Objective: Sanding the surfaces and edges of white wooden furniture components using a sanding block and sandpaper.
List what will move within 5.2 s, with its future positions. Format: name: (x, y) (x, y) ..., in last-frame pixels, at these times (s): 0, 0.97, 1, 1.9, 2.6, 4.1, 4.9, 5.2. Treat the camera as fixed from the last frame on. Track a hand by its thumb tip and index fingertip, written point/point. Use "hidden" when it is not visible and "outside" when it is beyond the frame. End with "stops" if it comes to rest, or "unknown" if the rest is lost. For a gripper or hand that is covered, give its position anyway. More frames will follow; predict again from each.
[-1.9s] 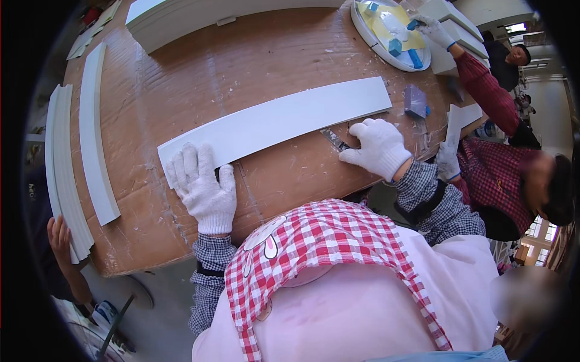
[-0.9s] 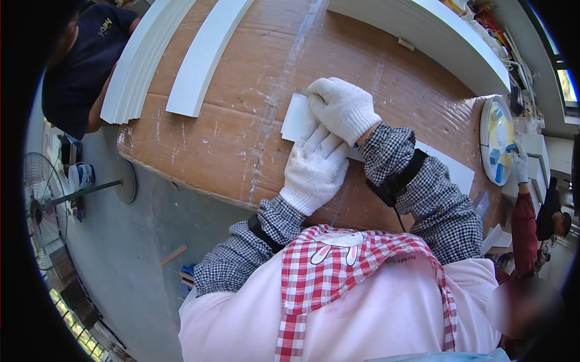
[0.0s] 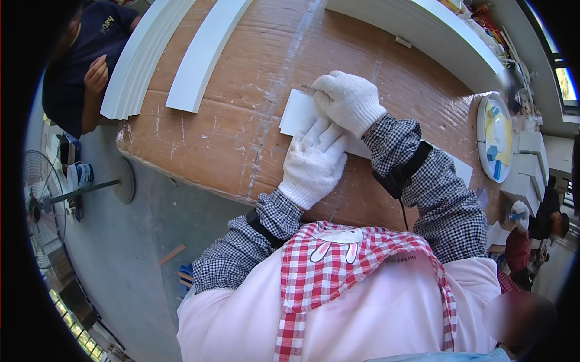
utility knife with black handle: (310, 88) (417, 79) stops
small blue sponge block: (491, 152) hidden hidden (294, 77) (307, 71) (498, 192) (472, 164) (460, 150)
long white board: (361, 147) (361, 147) (361, 147) (361, 147) (361, 147) (361, 147) (365, 127) (373, 131)
left hand: (342, 153)/(346, 134) (327, 155)/(334, 141) (331, 154)/(338, 141) (347, 154)/(349, 140) (346, 155)/(349, 140) (340, 147)/(358, 97) (336, 147)/(341, 122) (387, 160)/(380, 113)
right hand: (319, 95)/(319, 91) (491, 145)/(496, 143) (491, 139)/(496, 136) (301, 72)/(288, 64) (311, 66)/(303, 55) (499, 194)/(495, 181) (481, 167)/(472, 153) (469, 151)/(459, 139)

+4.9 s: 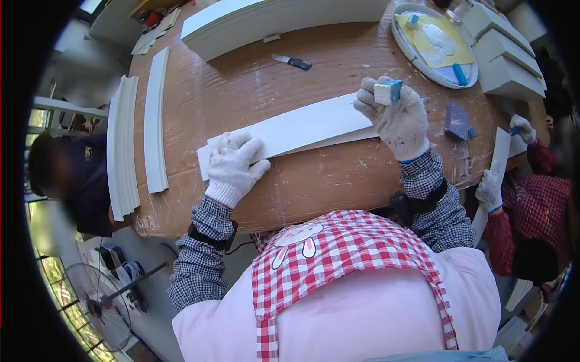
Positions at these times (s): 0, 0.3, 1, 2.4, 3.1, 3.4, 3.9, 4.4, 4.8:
small blue sponge block: (388, 91) (379, 86) (368, 88) (402, 97) (378, 107) (378, 108) (303, 130) (444, 85) (350, 124)
long white board: (304, 126) (313, 124) (299, 128) (241, 75) (150, 121) stops
long white board: (349, 138) (349, 138) (349, 138) (349, 138) (349, 138) (320, 129) (334, 123) (318, 129) (322, 127)
left hand: (261, 163)/(254, 142) (315, 145)/(284, 111) (217, 171)/(187, 158) (215, 164)/(181, 137) (183, 143)/(158, 137) (305, 151)/(276, 121) (228, 165)/(198, 149) (220, 168)/(195, 155) (279, 170)/(263, 141)
right hand: (409, 85)/(384, 80) (393, 80)/(373, 77) (379, 81)/(357, 80) (419, 96)/(400, 84) (394, 100)/(373, 95) (394, 102)/(373, 96) (317, 115)/(298, 119) (446, 85)/(433, 79) (367, 110)/(350, 112)

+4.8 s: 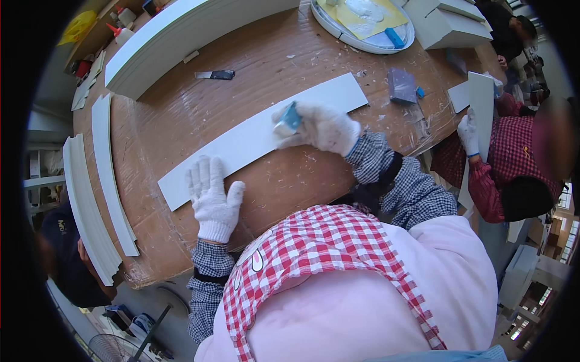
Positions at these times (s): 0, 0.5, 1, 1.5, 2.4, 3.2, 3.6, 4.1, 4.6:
small blue sponge block: (288, 120) (382, 87) (381, 103) (376, 101) (371, 55) (378, 67) (353, 67) (288, 55) (174, 196)
long white board: (261, 132) (261, 132) (261, 132) (261, 132) (257, 137) (234, 132) (232, 135) (233, 140) (236, 137)
left hand: (233, 187)/(209, 162) (208, 179)/(188, 159) (220, 178)/(202, 157) (219, 178)/(202, 157) (192, 183)/(171, 169) (144, 209)/(144, 207) (153, 202)/(144, 193) (138, 219)/(159, 189) (138, 222)/(162, 188)
right hand: (301, 101)/(285, 108) (387, 85)/(385, 75) (383, 104)/(381, 88) (382, 101)/(380, 90) (381, 48)/(365, 51) (389, 60)/(368, 64) (364, 56)/(340, 60) (297, 57)/(281, 56) (171, 180)/(169, 192)

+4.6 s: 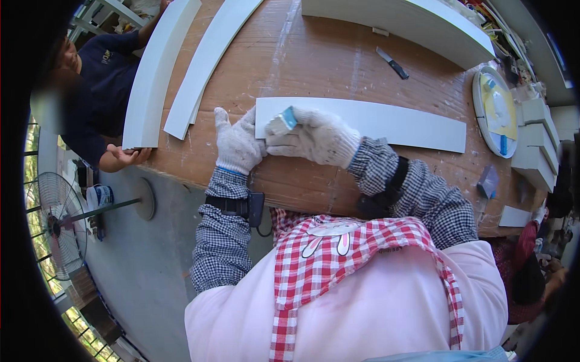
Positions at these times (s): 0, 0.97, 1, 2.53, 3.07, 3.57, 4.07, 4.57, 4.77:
small blue sponge block: (284, 121) (491, 132) (495, 137) (474, 130) (477, 137) (473, 138) (486, 121) (475, 71) (462, 59)
long white board: (372, 121) (358, 121) (359, 122) (345, 123) (245, 21) (210, 42) (207, 47) stops
left hand: (212, 113)/(266, 104) (243, 114)/(249, 107) (243, 113)/(249, 107) (184, 125)/(242, 105) (157, 136)/(168, 122) (163, 107)/(168, 104) (151, 119)/(141, 87) outside outside
right hand: (298, 106)/(278, 114) (481, 129)/(471, 117) (490, 138)/(480, 125) (482, 132)/(471, 123) (483, 140)/(473, 130) (478, 141)/(472, 134) (496, 123)/(486, 111) (484, 62)/(478, 61) (467, 47)/(459, 47)

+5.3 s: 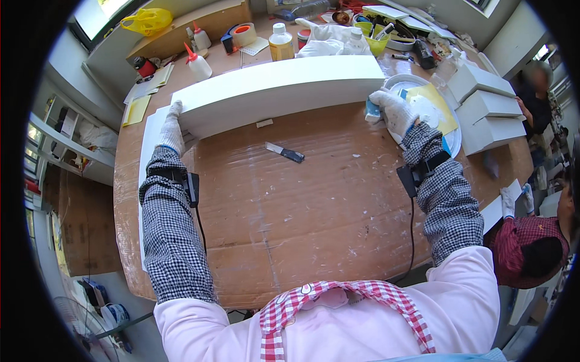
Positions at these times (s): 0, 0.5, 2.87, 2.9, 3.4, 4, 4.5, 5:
small blue sponge block: (372, 110) (373, 133) (430, 133) stops
stack of white boards: (276, 91) (273, 122) (318, 214) stops
long white board: (275, 75) (272, 104) (317, 205) stops
purple-grey sanding block: hidden hidden (277, 237) (307, 223) (199, 259) (207, 269) (375, 187) (452, 166)
left hand: (180, 100)/(182, 109) (164, 141)/(172, 143) (237, 270)/(212, 235) (237, 271)/(212, 235) (242, 270)/(216, 232) (241, 267)/(220, 237) (231, 269)/(210, 234) (228, 278)/(193, 235)
right hand: (372, 94)/(369, 97) (375, 115)/(368, 121) (294, 246)/(281, 222) (322, 233)/(315, 206) (225, 266)/(207, 249) (228, 276)/(207, 264) (374, 201)/(380, 174) (443, 169)/(454, 156)

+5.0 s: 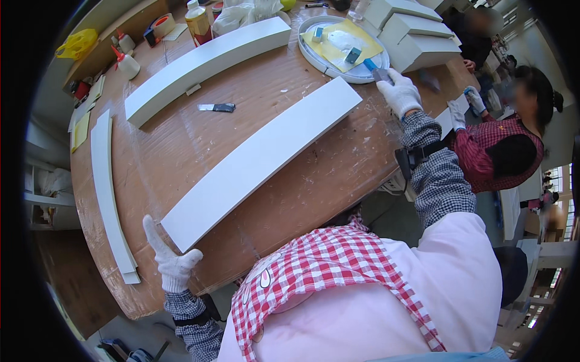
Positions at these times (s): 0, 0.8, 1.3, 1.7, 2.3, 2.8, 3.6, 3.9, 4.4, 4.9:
small blue sponge block: (353, 56) (353, 56) (353, 56) (353, 56) (347, 62) (346, 64) (387, 51) (365, 52) (370, 48) (359, 54)
long white board: (264, 152) (264, 152) (264, 152) (264, 152) (264, 152) (264, 152) (264, 152) (264, 155) (264, 139) (265, 149)
purple-grey sanding block: (383, 77) (317, 103) (369, 104) (374, 109) (374, 109) (374, 109) (374, 109) (374, 109) (374, 109) hidden
left hand: (198, 250)/(154, 217) (237, 208)/(203, 170) (237, 207)/(202, 170) (236, 210)/(202, 172) (235, 212)/(203, 172) (237, 214)/(203, 171) (171, 238)/(153, 233) (175, 240)/(148, 226) (190, 217)/(167, 182) (201, 232)/(167, 212)
right hand: (376, 84)/(385, 72) (332, 116)/(328, 90) (368, 115)/(375, 94) (357, 60)/(370, 47) (350, 66)/(345, 56) (349, 65)/(345, 54) (390, 50)/(376, 51) (371, 50)/(358, 52) (371, 50)/(357, 49) (363, 55)/(354, 47)

